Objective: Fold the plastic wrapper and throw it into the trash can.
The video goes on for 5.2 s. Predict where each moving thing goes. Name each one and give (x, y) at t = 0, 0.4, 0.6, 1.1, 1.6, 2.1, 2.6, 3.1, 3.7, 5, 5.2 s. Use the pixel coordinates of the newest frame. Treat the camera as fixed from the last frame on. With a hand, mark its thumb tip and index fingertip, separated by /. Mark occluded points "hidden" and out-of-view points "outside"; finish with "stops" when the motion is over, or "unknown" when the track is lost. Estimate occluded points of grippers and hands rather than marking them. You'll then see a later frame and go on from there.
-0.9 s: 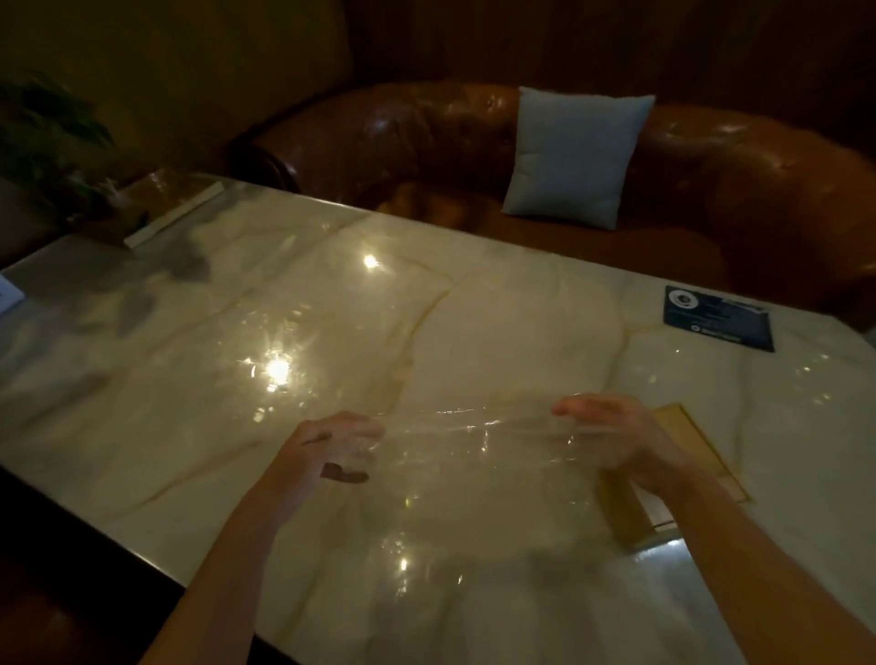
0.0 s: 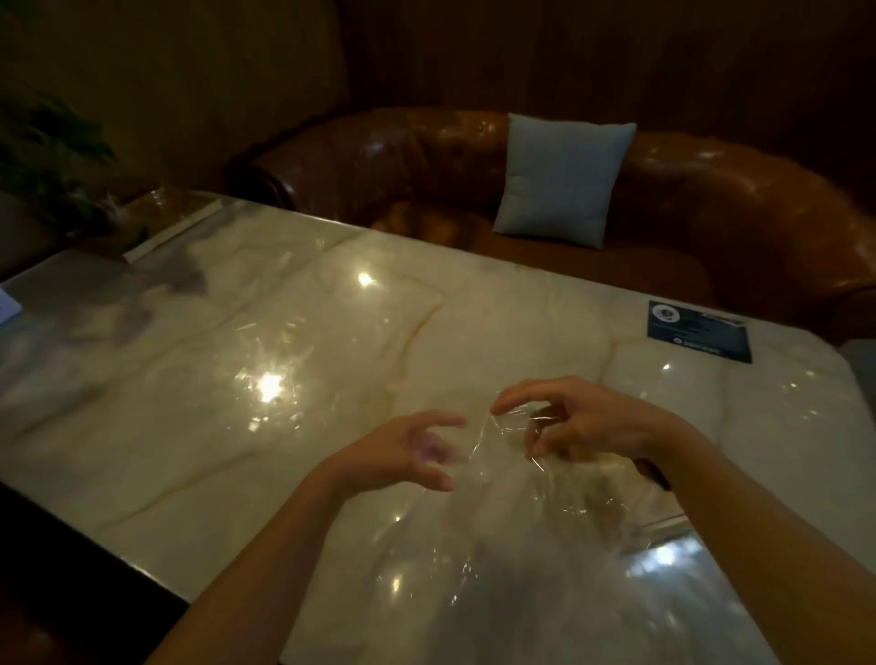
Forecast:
clear plastic wrapper: (527, 500) (457, 449) (468, 448) (497, 447) (519, 484) (518, 523) (515, 449) (517, 430) (641, 477) outside outside
left hand: (450, 488)/(467, 426) (416, 408)/(416, 403) (413, 405)/(412, 399) (437, 424)/(441, 430) (436, 426)/(453, 419) (447, 448)/(451, 442) (468, 465)/(467, 456) (483, 444)/(483, 434) (600, 465)/(599, 462) outside outside
right hand: (525, 451)/(489, 412) (561, 401)/(529, 387) (519, 441)/(517, 429) (547, 442)/(543, 436) (587, 452)/(572, 441) (564, 463)/(559, 432) (562, 423)/(551, 388) (549, 448)/(552, 446) (694, 509)/(697, 510) outside outside

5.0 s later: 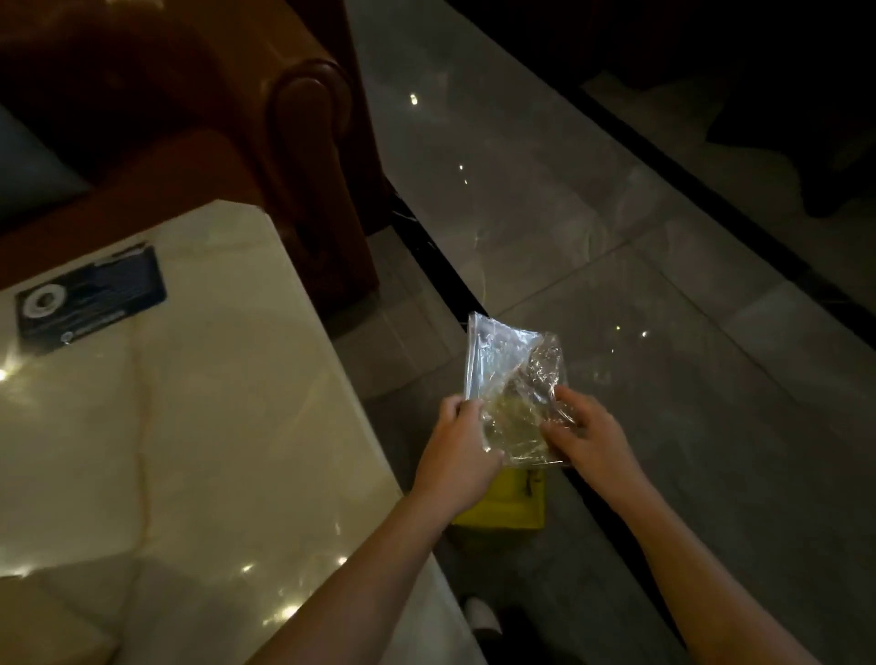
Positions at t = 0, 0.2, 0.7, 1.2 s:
clear plastic wrapper: (517, 392) (530, 382) (520, 420) (499, 445)
left hand: (504, 445)/(486, 395) (514, 422)/(502, 384) (503, 444)/(498, 409) (485, 485)/(479, 457)
right hand: (538, 422)/(548, 383) (540, 404)/(549, 374) (516, 444)/(525, 425) (510, 495)/(523, 474)

